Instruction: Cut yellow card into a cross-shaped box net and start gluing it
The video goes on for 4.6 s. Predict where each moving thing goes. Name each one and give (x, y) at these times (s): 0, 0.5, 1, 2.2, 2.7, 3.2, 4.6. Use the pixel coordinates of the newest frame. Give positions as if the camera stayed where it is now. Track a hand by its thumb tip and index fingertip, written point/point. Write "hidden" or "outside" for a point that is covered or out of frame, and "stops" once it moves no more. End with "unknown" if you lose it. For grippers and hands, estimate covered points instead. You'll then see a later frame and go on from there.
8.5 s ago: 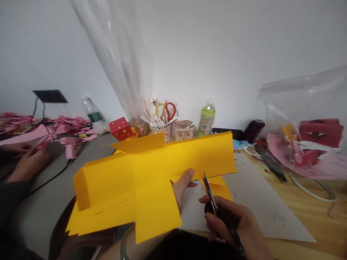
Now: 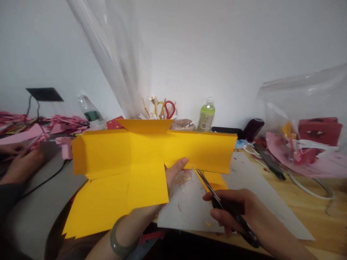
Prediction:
yellow cross-shaped card box net: (149, 154) (150, 154) (149, 154) (139, 161) (139, 180) (138, 199) (148, 163)
black-handled scissors: (220, 202) (219, 200) (219, 200) (237, 195) (229, 200) (226, 197) (253, 181)
left hand: (188, 154)/(189, 147) (190, 155)/(191, 153) (191, 152)/(191, 146) (180, 155)/(183, 156) unknown
right hand: (205, 206)/(202, 205) (204, 202)/(201, 201) (205, 201)/(203, 202) (226, 189)/(216, 189) (216, 191)/(214, 208) (214, 186)/(207, 187) (238, 173)/(234, 168)

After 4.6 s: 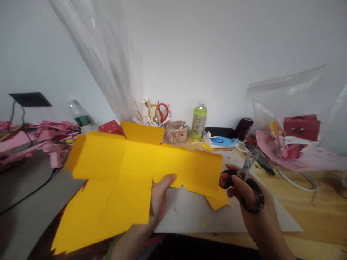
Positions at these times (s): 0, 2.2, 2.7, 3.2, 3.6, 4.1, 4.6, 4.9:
yellow cross-shaped card box net: (141, 168) (183, 171) (190, 174) (192, 156) (178, 133) (185, 127) (190, 133) (191, 134)
yellow card offcuts: (218, 200) (218, 200) (218, 200) (218, 200) (205, 177) (208, 171) (213, 171) (213, 169)
left hand: (176, 172)/(179, 165) (174, 198)/(180, 181) (160, 189)/(168, 179) (158, 168)/(163, 158) (158, 152)/(158, 143) (161, 150)/(161, 141) (171, 153)/(169, 145) (172, 154)/(170, 147)
right hand: (230, 172)/(226, 167) (244, 150)/(231, 150) (225, 159)/(222, 155) (234, 150)/(226, 152) (203, 196)/(205, 171) (223, 179)/(206, 170) (216, 186)/(217, 174) (228, 181)/(216, 170)

